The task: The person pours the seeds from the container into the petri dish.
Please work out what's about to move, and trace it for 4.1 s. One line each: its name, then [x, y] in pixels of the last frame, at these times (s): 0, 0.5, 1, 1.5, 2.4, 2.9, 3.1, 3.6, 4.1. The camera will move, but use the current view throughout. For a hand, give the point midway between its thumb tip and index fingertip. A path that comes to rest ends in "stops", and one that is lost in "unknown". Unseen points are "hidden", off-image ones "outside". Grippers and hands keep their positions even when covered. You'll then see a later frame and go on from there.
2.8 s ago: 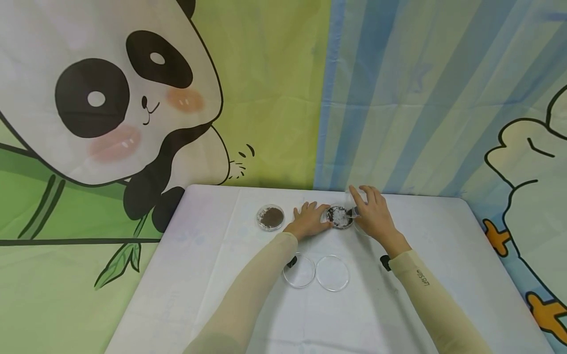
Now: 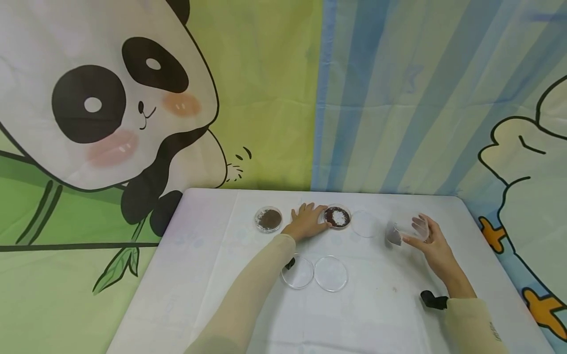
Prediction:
clear plastic seed container: [407, 230] [426, 242] stops
right hand: [414, 225] [433, 237] [436, 241] [448, 229] [387, 214] [368, 219] [367, 223] stops

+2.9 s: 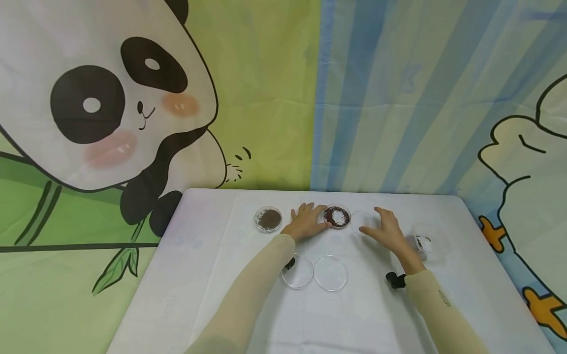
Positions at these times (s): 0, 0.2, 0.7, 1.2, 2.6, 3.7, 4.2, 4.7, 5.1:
clear petri dish lid: [365, 223] [365, 223] [364, 223] [364, 223] [367, 221] [359, 214] [349, 210] [343, 210] [339, 211]
right hand: [367, 218] [367, 222] [367, 223] [367, 225] [367, 218] [355, 210] [345, 207] [340, 207] [335, 208]

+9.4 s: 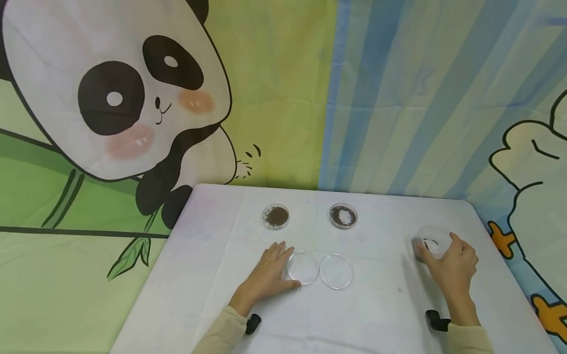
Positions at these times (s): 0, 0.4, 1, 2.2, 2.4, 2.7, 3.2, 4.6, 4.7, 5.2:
clear plastic seed container: [432, 245] [434, 245] [430, 244] [377, 234] [367, 235] [352, 240] [332, 248] [323, 251] stops
right hand: [437, 242] [441, 245] [438, 243] [381, 232] [369, 235] [353, 240] [330, 250] [316, 256] stops

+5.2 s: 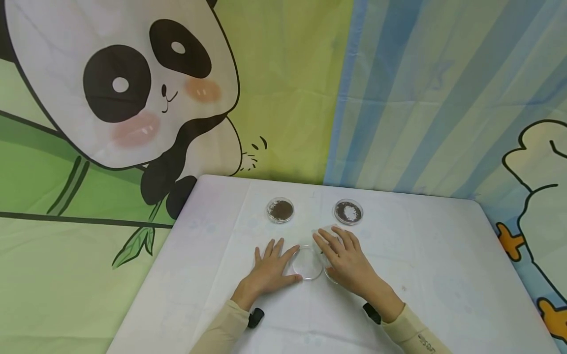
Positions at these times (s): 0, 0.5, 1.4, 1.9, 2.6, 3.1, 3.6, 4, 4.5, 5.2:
clear plastic seed container: [327, 248] [326, 248] [325, 248] [325, 248] [325, 248] [326, 247] [327, 247] [328, 248] [335, 247] [350, 245]
right hand: [320, 254] [319, 255] [318, 255] [319, 255] [319, 255] [320, 255] [320, 255] [323, 253] [336, 247] [357, 241]

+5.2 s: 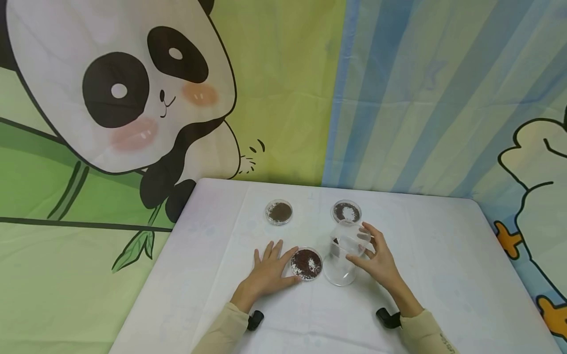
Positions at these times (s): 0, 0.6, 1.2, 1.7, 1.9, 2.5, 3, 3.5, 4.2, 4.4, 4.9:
clear plastic seed container: [348, 245] [364, 233] [399, 226] [417, 231] stops
right hand: [355, 241] [371, 235] [404, 226] [421, 229] [423, 230] [427, 229] [404, 223] [362, 244] [345, 270] stops

